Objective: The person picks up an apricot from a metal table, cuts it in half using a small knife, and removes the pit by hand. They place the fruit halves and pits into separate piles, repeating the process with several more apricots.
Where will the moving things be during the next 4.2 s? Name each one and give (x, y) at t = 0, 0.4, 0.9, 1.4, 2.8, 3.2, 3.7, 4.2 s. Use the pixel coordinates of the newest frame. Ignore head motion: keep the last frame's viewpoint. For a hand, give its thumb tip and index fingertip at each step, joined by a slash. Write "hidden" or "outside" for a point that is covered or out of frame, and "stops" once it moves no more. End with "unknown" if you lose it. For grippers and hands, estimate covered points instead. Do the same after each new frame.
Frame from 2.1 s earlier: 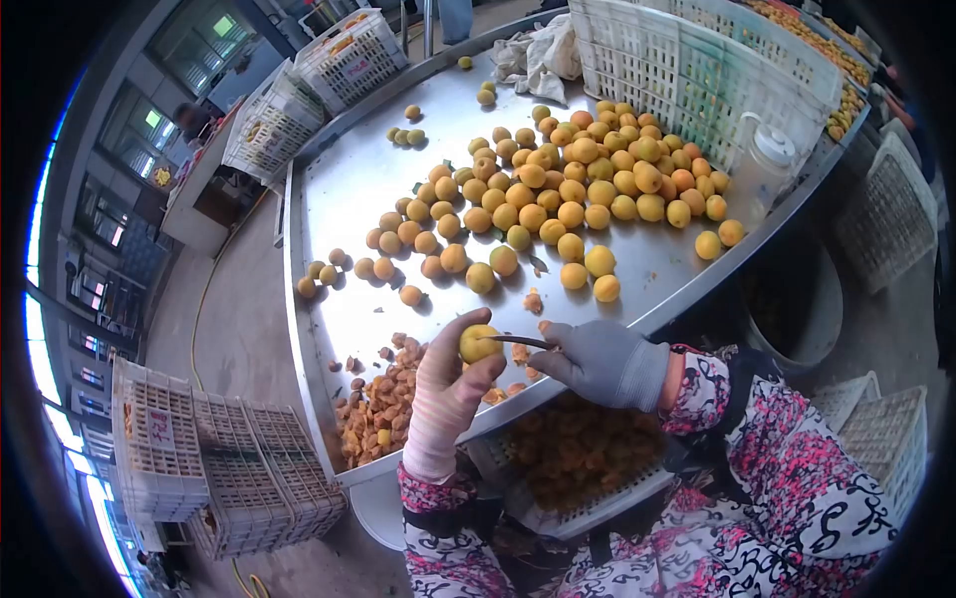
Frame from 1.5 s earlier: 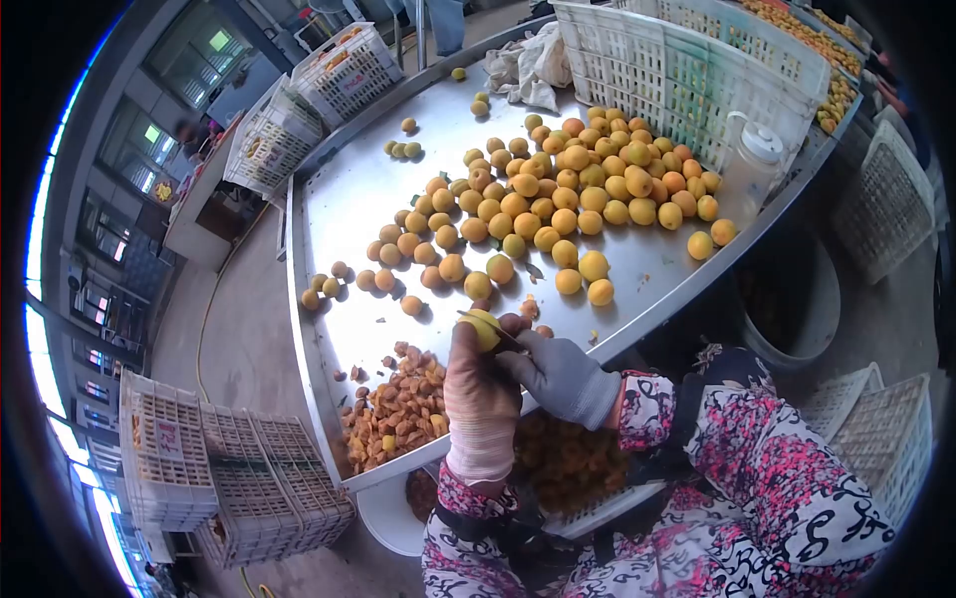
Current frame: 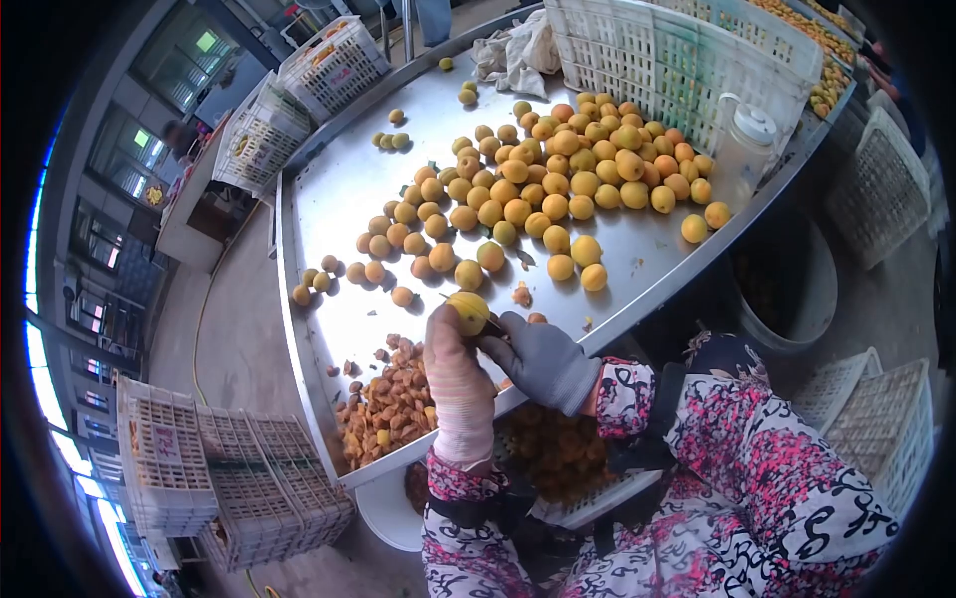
small curved knife with red handle: (496, 326) (488, 338) (506, 342) (511, 342) (510, 314) (512, 326) (499, 296) (516, 287)
yellow-green apricot: (466, 314) (460, 329) (476, 338) (480, 340) (496, 351) hidden hidden hidden
left hand: (441, 312)/(469, 302) (444, 315)/(457, 307) (460, 333)/(475, 316) (463, 334)/(473, 316) (516, 363)/(491, 324) (510, 371)/(502, 327) (492, 342)/(477, 308) (475, 308)/(481, 294)
right hand: (486, 342)/(497, 333) (477, 352)/(483, 350) (495, 356)/(503, 354) (502, 356)/(513, 353) (495, 351)/(497, 329) (498, 347)/(498, 331) (478, 310)/(477, 315) (488, 292)/(483, 305)

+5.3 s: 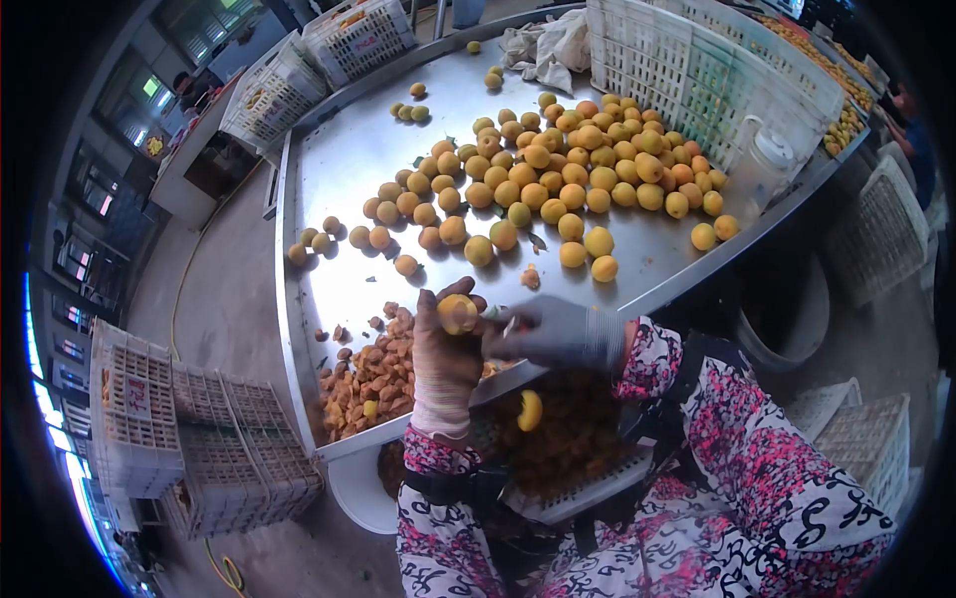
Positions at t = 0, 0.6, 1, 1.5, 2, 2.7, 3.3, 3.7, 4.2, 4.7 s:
small curved knife with red handle: (508, 324) (595, 207) (585, 220) (593, 214) (599, 214) (607, 213) (593, 220) (598, 212) (582, 231) (433, 383)
yellow-green apricot: (457, 314) (541, 331) (541, 335) (536, 347) (534, 337) (536, 334) (534, 340) (526, 333) (531, 345) (538, 317)
left hand: (417, 295)/(464, 283) (521, 298)/(546, 302) (533, 302)/(549, 299) (552, 340)/(552, 317) (512, 296)/(549, 309) (510, 296)/(538, 302) (513, 295)/(534, 298) (498, 291)/(542, 313) (515, 311)/(534, 306) (509, 295)/(547, 300)
right hand: (487, 350)/(497, 349) (562, 196)/(558, 229) (534, 219)/(536, 246) (553, 208)/(557, 249) (561, 205)/(572, 252) (562, 206)/(571, 246) (554, 217)/(555, 236) (569, 204)/(574, 235) (533, 228)/(539, 260) (451, 368)/(458, 354)

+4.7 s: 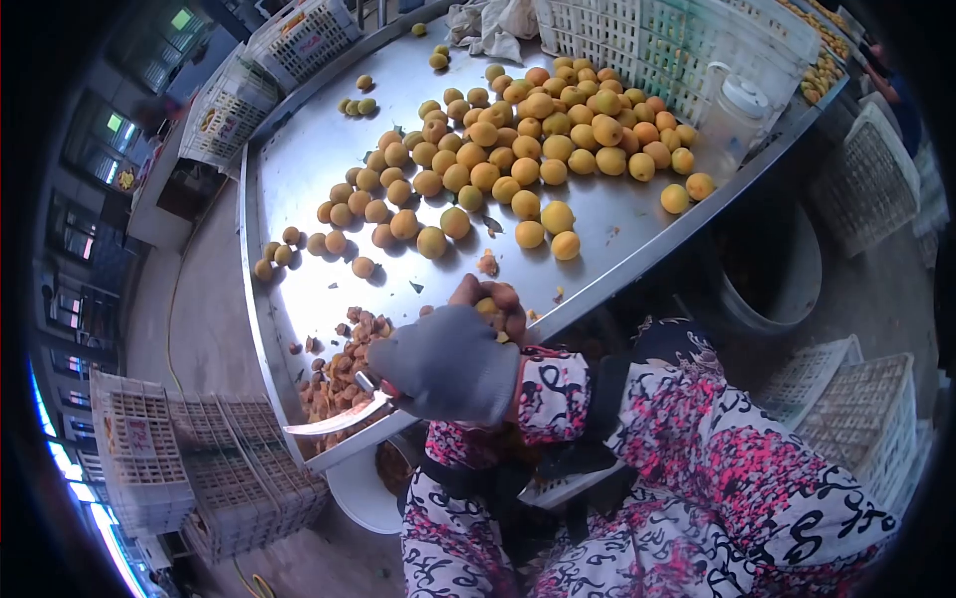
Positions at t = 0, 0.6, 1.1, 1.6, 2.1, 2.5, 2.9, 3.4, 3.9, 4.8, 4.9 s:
small curved knife with red handle: (376, 401) (448, 324) (448, 327) (451, 313) (416, 424) (427, 480) (428, 466) (430, 467) (430, 464) (427, 437) (425, 367)
yellow-green apricot: (488, 312) (435, 307) hidden hidden hidden hidden hidden hidden hidden (428, 312) (422, 312)
left hand: (455, 292)/(496, 292) (394, 289)/(443, 272) (413, 289)/(455, 280) (420, 280)/(412, 288) (432, 291)/(414, 310) (425, 293)/(410, 311) (429, 292)/(414, 310) (425, 291)/(411, 304) (423, 288)/(412, 305) (410, 277)/(431, 291) (386, 282)/(435, 286)
right hand: (394, 382)/(397, 368) (444, 336)/(438, 301) (446, 345)/(450, 312) (433, 328)/(432, 305) (407, 439)/(414, 410) (431, 473)/(397, 447) (433, 462)/(395, 428) (432, 463)/(389, 435) (430, 468)/(388, 427) (415, 456)/(413, 437) (399, 382)/(401, 367)

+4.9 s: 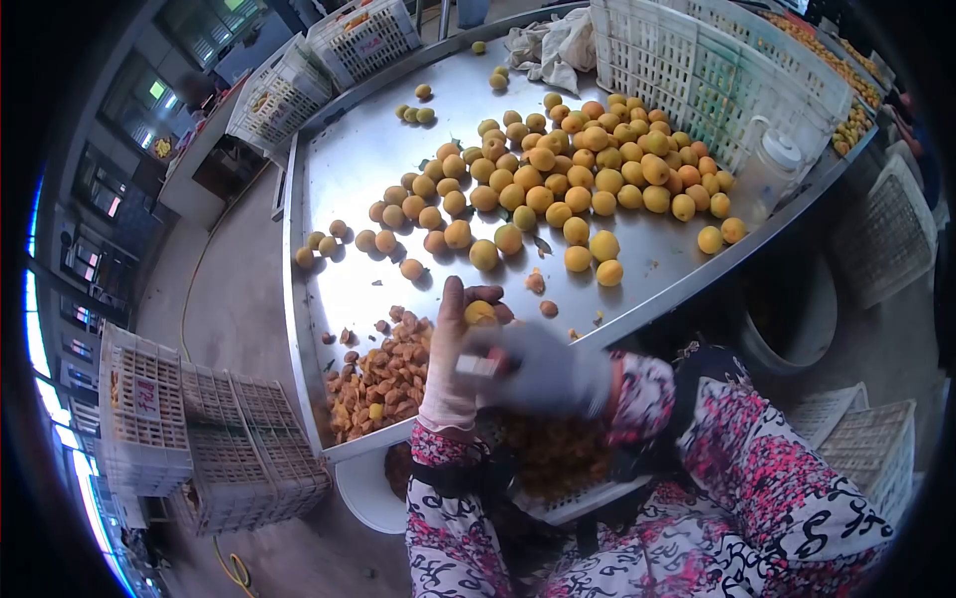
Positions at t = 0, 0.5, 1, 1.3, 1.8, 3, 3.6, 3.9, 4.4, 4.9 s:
small curved knife with red handle: (487, 363) (634, 194) (604, 220) (596, 221) (592, 224) (575, 204) (589, 234) (610, 205) (608, 202) (576, 221)
yellow-green apricot: (480, 315) (541, 327) (531, 320) (531, 323) (528, 325) (491, 310) (530, 324) (528, 318) (515, 315) (506, 327)
left hand: (450, 283)/(493, 293) (526, 304)/(549, 298) (507, 303)/(521, 284) (511, 300)/(525, 287) (505, 294)/(525, 291) (465, 289)/(501, 276) (541, 322)/(533, 297) (508, 305)/(537, 291) (493, 293)/(527, 288) (479, 304)/(519, 307)
right hand: (461, 375)/(463, 361) (592, 185)/(601, 225) (555, 207)/(558, 230) (550, 207)/(553, 230) (546, 208)/(547, 230) (536, 214)/(535, 236) (538, 215)/(538, 240) (583, 186)/(585, 240) (585, 181)/(586, 237) (530, 212)/(542, 262)

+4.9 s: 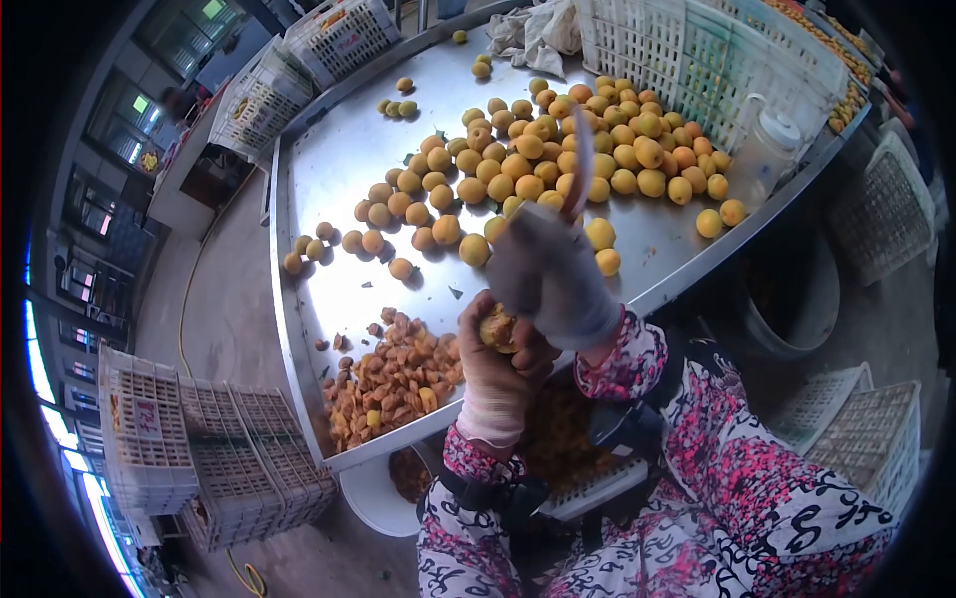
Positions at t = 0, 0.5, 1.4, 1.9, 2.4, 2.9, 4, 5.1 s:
small curved knife with red handle: (568, 217) (515, 272) (480, 317) (487, 305) (493, 298) (497, 289) (517, 271) (498, 294)
yellow-green apricot: (499, 329) (494, 327) (464, 315) (460, 322) (464, 318) (468, 313) (463, 332) hidden
left hand: (470, 307)/(511, 308) (476, 290)/(512, 283) (422, 299)/(472, 282) (415, 316)/(453, 278) (450, 309)/(458, 277) (439, 299)/(472, 296) (438, 299)/(468, 284) (487, 311)/(497, 295)
right hand: (516, 209)/(532, 263) (445, 290)/(460, 276) (468, 336)/(473, 303) (459, 339)/(459, 325) (465, 322)/(460, 318) (474, 322)/(468, 317) (495, 282)/(495, 307) (481, 328)/(480, 298)

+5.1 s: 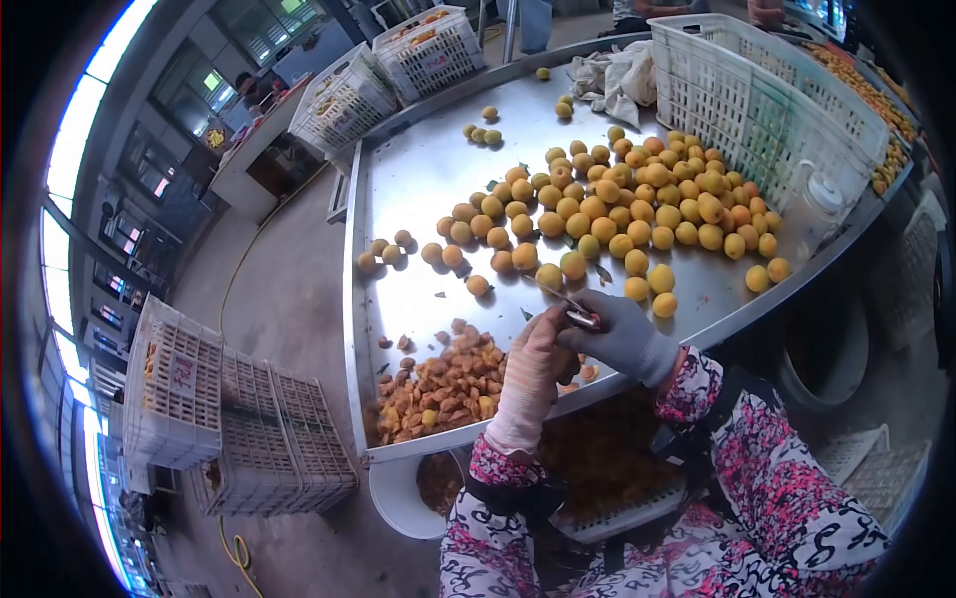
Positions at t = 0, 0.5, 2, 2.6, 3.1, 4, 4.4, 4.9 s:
small curved knife with red handle: (581, 314) (589, 303) (644, 255) (672, 273) (671, 262) (616, 291) (613, 332) (615, 350)
yellow apricot: (665, 305) (665, 305) hidden (666, 305) (641, 295) (569, 323) (555, 338) (549, 349)
left hand: (571, 327)/(579, 315) (552, 311)/(569, 320) (572, 344)/(587, 350) (670, 414)/(674, 399) (631, 354)/(633, 337) (597, 331)/(572, 297) (573, 342)/(573, 312) (568, 357)/(564, 322)
right hand: (563, 341)/(564, 316) (564, 313)/(564, 310) (616, 268)/(615, 282) (662, 277)/(671, 269) (656, 281)/(647, 279) (603, 302)/(595, 326) (605, 349)/(616, 341) (608, 365)/(623, 358)

